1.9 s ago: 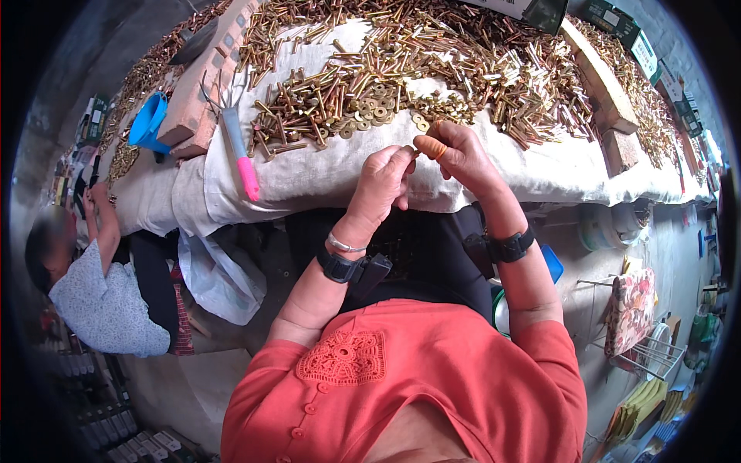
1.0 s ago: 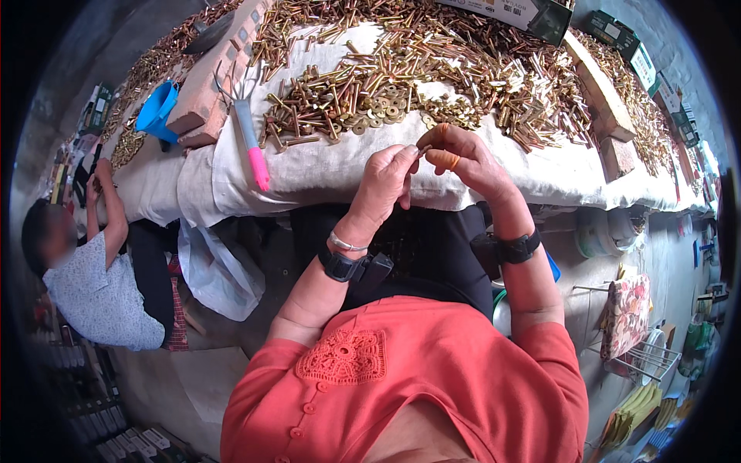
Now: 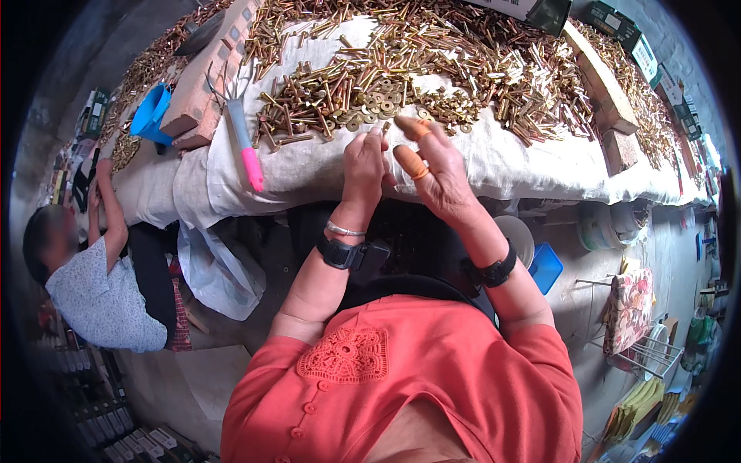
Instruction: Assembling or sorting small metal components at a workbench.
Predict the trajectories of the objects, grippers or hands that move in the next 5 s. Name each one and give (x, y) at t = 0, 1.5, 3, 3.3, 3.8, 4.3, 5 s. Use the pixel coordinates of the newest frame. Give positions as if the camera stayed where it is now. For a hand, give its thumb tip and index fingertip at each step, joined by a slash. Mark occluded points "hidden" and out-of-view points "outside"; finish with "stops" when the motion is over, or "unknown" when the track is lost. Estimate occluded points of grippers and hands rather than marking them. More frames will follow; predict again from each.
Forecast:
brass anchor bolt: (384, 130) (420, 172) hidden hidden hidden hidden hidden
brass anchor bolt: hidden hidden (357, 130) (382, 133) (408, 135) (416, 132) (418, 141)
flat brass washer: hidden hidden hidden (403, 121) (409, 130) (412, 137) (415, 145)
left hand: (378, 127)/(390, 147) (405, 163)/(398, 161) (362, 142)/(371, 140) (382, 137)/(393, 151) (400, 136)/(408, 152) (408, 134)/(414, 147) (413, 146)/(416, 158)
right hand: (402, 147)/(403, 121) (425, 143)/(420, 143) (408, 121)/(407, 115) (408, 122)/(402, 117) (413, 128)/(411, 129) (488, 104)/(494, 104) (461, 114)/(455, 112)

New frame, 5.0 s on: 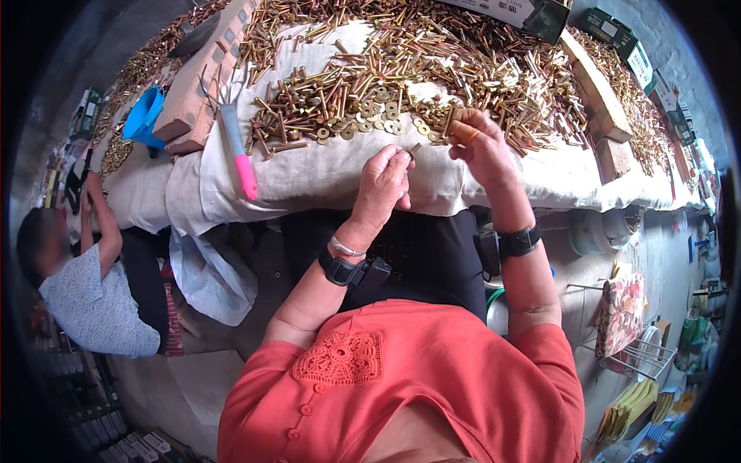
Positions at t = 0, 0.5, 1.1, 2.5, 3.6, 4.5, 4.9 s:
brass anchor bolt: (413, 150) (422, 156) (415, 159) (388, 154) (416, 159) stops
brass sleeve tube: (448, 123) (435, 140) (425, 153) hidden hidden hidden hidden
left hand: (408, 155)/(410, 168) (415, 160)/(418, 173) (409, 161)/(411, 178) (381, 149)/(388, 166) (412, 154)/(415, 173) stops
right hand: (456, 124)/(450, 121) (445, 137)/(435, 138) (441, 153)/(432, 147) (443, 142)/(443, 138) (424, 154)/(420, 143) (425, 152)/(428, 163) (424, 156)/(422, 164)

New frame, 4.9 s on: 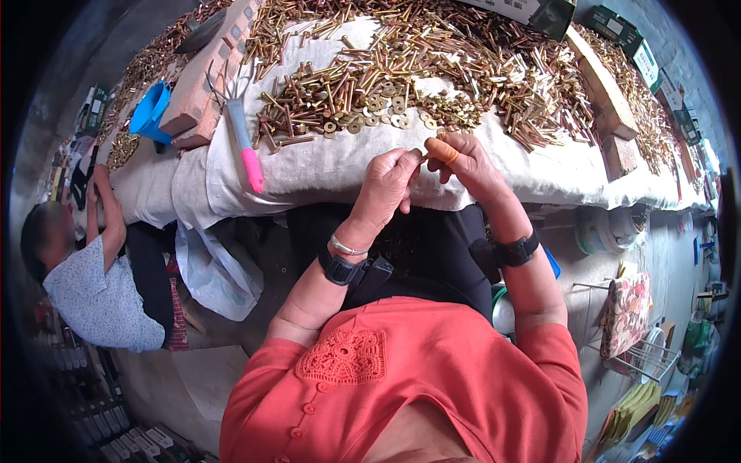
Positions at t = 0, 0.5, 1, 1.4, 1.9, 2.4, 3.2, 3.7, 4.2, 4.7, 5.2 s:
brass anchor bolt: (424, 159) (423, 156) (408, 145) (411, 143) (415, 160) (385, 137) hidden hidden hidden hidden hidden
left hand: (418, 150)/(421, 169) (418, 150)/(419, 170) (400, 135)/(407, 159) (401, 138)/(405, 159) (411, 152)/(412, 173) (376, 132)/(388, 154) (416, 169)/(418, 174) (332, 130)/(318, 122) (349, 115)/(325, 113) (333, 125)/(331, 135) (395, 144)/(400, 149)
right hand: (431, 150)/(429, 158) (440, 146)/(433, 152) (415, 150)/(405, 132) (419, 143)/(418, 127) (418, 146)/(424, 161) (409, 157)/(401, 133) (420, 142)/(417, 144) (425, 147)/(422, 146) (420, 149)/(416, 148) (425, 144)/(420, 144) (398, 135)/(395, 130)

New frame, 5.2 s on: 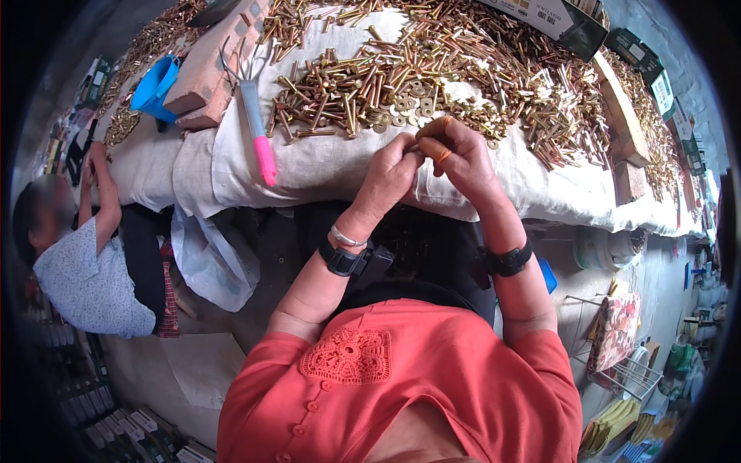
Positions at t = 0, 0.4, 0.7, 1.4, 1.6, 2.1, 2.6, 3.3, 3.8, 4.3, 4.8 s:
brass anchor bolt: (412, 148) (395, 123) (400, 130) (440, 137) (444, 132) (444, 141) (450, 156) (450, 156) (449, 156) (449, 161) (442, 153)
flat brass washer: hidden hidden hidden (443, 130) (444, 130) (439, 146) (445, 160) (444, 160) (444, 159) (444, 164) hidden
brass sleeve tube: hidden hidden hidden hidden hidden hidden hidden hidden (474, 145) (458, 156) hidden
left hand: (423, 149)/(426, 154) (389, 129)/(398, 140) (392, 135)/(401, 146) (432, 137)/(436, 150) (432, 133)/(437, 147) (436, 142)/(438, 157) (442, 158)/(442, 173) unknown
right hand: (427, 140)/(423, 134) (432, 129)/(440, 124) (439, 137)/(450, 134) (447, 130)/(444, 134) (456, 131)/(455, 134) (540, 164)/(545, 158) (540, 154)/(541, 149) (542, 158)/(544, 152) (476, 151)/(474, 140) (474, 157)/(465, 147) (447, 149)/(444, 137)

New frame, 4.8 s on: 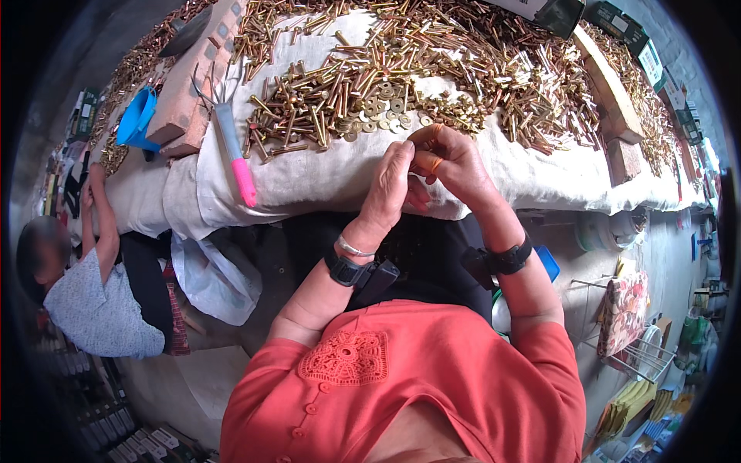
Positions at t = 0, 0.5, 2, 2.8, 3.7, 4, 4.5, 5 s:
brass anchor bolt: (414, 155) (406, 148) (432, 163) (433, 173) (425, 166) (417, 160) (405, 150) (413, 160)
left hand: (404, 146)/(421, 162) (397, 147)/(405, 165) (423, 160)/(424, 183) (428, 167)/(429, 186) (418, 162)/(425, 176) (412, 156)/(423, 173) (396, 148)/(403, 169) (403, 156)/(410, 177)
right hand: (420, 151)/(416, 138) (456, 125)/(465, 122) (443, 162)/(435, 148) (443, 164)/(441, 170) (432, 161)/(425, 160) (427, 150)/(403, 140) (420, 169)/(416, 141) (424, 158)/(421, 134)

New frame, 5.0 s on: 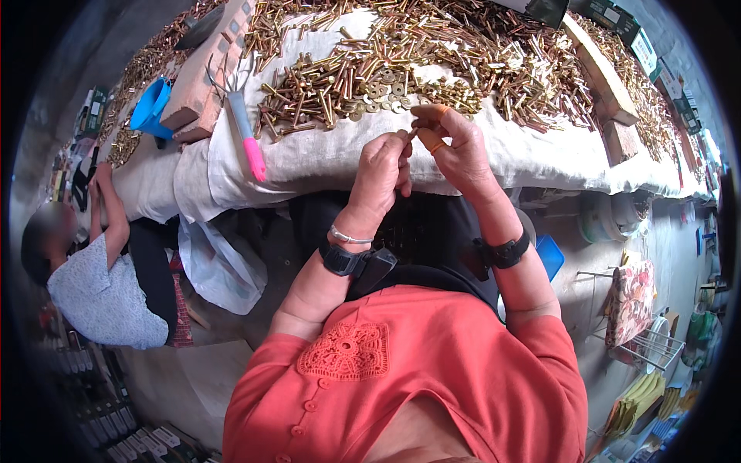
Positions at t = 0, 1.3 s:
left hand: (403, 130)/(410, 150) (445, 188)/(438, 193)

